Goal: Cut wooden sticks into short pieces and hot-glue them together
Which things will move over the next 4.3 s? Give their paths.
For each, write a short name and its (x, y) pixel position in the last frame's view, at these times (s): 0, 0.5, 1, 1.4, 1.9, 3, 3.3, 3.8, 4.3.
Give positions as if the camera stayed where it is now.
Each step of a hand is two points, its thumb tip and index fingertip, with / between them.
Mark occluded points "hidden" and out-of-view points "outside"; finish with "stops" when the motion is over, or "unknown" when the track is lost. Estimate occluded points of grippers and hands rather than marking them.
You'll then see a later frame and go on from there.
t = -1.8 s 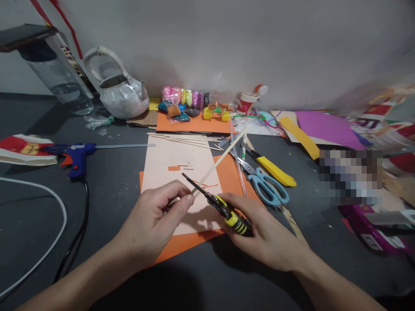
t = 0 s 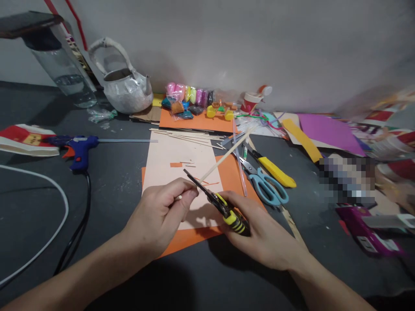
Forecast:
left hand: (192, 191)/(202, 196) (195, 192)/(201, 202) (194, 191)/(198, 208) (192, 191)/(198, 202) (196, 192)/(202, 206) (193, 191)/(200, 205) (195, 193)/(203, 204) (193, 190)/(198, 207) (192, 189)/(198, 202)
right hand: (223, 225)/(211, 205) (226, 227)/(217, 213) (225, 224)/(215, 207) (225, 226)/(215, 210) (228, 226)/(220, 215) (223, 225)/(216, 210) (226, 225)/(219, 214) (225, 224)/(217, 210) (227, 222)/(219, 197)

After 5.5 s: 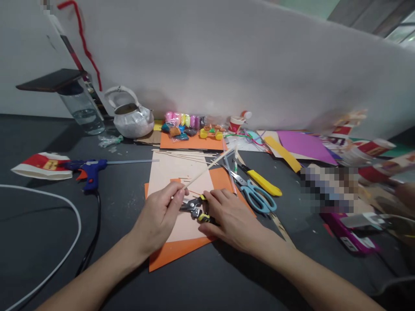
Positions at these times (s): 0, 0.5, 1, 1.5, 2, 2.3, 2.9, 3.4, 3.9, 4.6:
black and yellow snips: (201, 210) (203, 213) (203, 213) (203, 213) (203, 213) (203, 213) (202, 212) (236, 193) (214, 179) (213, 180)
long wooden stick: (202, 173) (198, 185) (212, 190) (209, 191) (211, 192) (201, 188) (187, 155) (207, 128) (211, 126) (207, 132)
left hand: (183, 190)/(188, 198) (186, 199)/(186, 207) (186, 199)/(185, 209) (187, 200)/(183, 211) (186, 198)/(184, 208) (185, 191)/(185, 203) (177, 177)/(182, 186) (185, 161)/(191, 175) (183, 160)/(196, 176) (184, 160)/(194, 179)
right hand: (202, 222)/(204, 204) (193, 195)/(193, 199) (196, 197)/(195, 203) (195, 198)/(194, 203) (196, 198)/(195, 203) (202, 181)/(199, 182) (212, 220)/(211, 210) (243, 212)/(221, 180) (222, 204)/(199, 176) (221, 205)/(202, 178)

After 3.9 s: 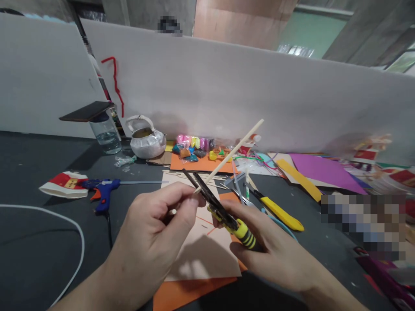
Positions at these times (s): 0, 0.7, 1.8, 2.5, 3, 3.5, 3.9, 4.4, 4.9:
black and yellow snips: (227, 220) (226, 219) (225, 217) (223, 218) stops
left hand: (195, 197)/(208, 214) (196, 196)/(205, 217) (193, 196)/(200, 205) (197, 192)/(200, 212) (191, 195)/(199, 208) (194, 193)/(199, 200) (194, 193)/(201, 209) (196, 189)/(200, 210) (198, 186)/(203, 213)
right hand: (234, 242)/(208, 208) (233, 242)/(212, 210) (230, 238)/(213, 215) (223, 239)/(205, 215) (219, 240)/(205, 209) (221, 236)/(208, 217) (219, 241)/(204, 207) (222, 239)/(206, 215) (220, 239)/(206, 211)

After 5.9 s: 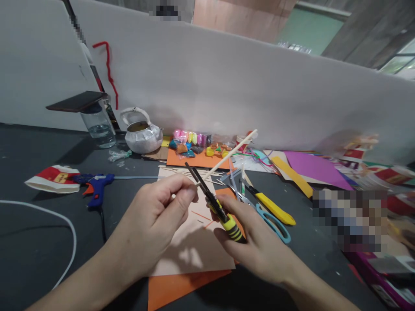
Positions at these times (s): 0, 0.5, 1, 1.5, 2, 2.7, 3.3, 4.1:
black and yellow snips: (220, 213) (201, 225) (201, 239) (201, 239) (201, 239) (196, 239) (197, 249) (203, 247)
long wooden stick: (217, 166) (205, 144) (211, 207) (208, 216) (214, 217) (227, 221) stops
short wooden stick piece: hidden hidden hidden hidden (199, 202) (195, 195) (168, 218) (163, 230)
left hand: (193, 187)/(190, 207) (178, 174)/(180, 185) (201, 209)/(197, 221) (198, 214)/(191, 229) (199, 207)/(196, 223) (198, 195)/(200, 202) (179, 215)/(183, 220) (167, 227)/(176, 227)
right hand: (219, 231)/(208, 214) (210, 238)/(209, 223) (219, 218)/(212, 210) (211, 223)/(212, 229) (209, 211)/(214, 207) (205, 261)/(207, 237) (207, 267)/(200, 244) (214, 271)/(197, 230)

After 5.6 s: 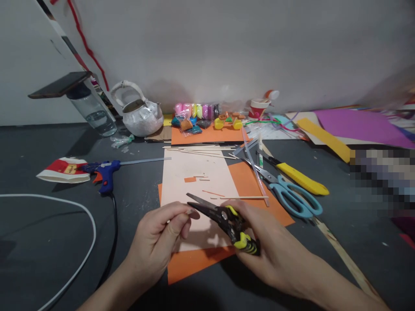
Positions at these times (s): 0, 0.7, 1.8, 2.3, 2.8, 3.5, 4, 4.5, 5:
black and yellow snips: (232, 225) (233, 227) (229, 235) (233, 228) (230, 237) (233, 238) (234, 237) (236, 231) (236, 237)
short wooden stick piece: (185, 214) (190, 215) (180, 219) (189, 216) (186, 220) (191, 222) stops
left hand: (185, 210)/(192, 227) (190, 213)/(200, 225) (188, 213)/(193, 222) (190, 217)/(194, 218) (188, 218)/(193, 224) (192, 220)/(197, 237) (189, 217)/(198, 239) (191, 216)/(197, 239) (194, 218)/(196, 243)
right hand: (237, 239)/(223, 219) (237, 242)/(224, 224) (237, 250)/(223, 230) (237, 243)/(226, 227) (239, 248)/(227, 236) (242, 251)/(229, 235) (240, 253)/(226, 234) (242, 245)/(230, 230) (244, 249)/(234, 237)

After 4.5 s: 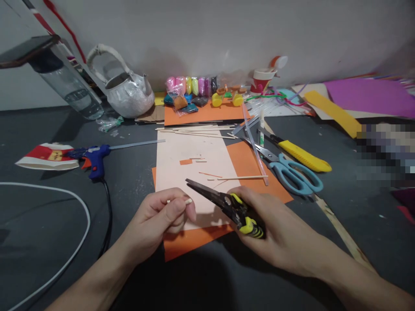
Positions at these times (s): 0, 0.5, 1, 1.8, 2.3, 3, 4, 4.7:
black and yellow snips: (233, 210) (234, 216) (233, 219) (232, 216) (232, 213) stops
short wooden stick piece: (186, 202) (187, 203) (188, 204) (181, 202) (178, 200) (182, 202) (182, 196) (182, 199)
left hand: (184, 197)/(192, 220) (188, 199)/(191, 224) (186, 202)/(190, 226) (182, 199)/(191, 210) (184, 199)/(188, 206) (185, 198)/(188, 205) (186, 197)/(187, 204) (185, 196)/(192, 205)
right hand: (240, 224)/(228, 210) (241, 227)/(232, 216) (241, 232)/(227, 217) (238, 229)/(229, 218) (240, 227)/(227, 211) (237, 224)/(228, 213) (236, 226)/(226, 213) (235, 224)/(225, 209)

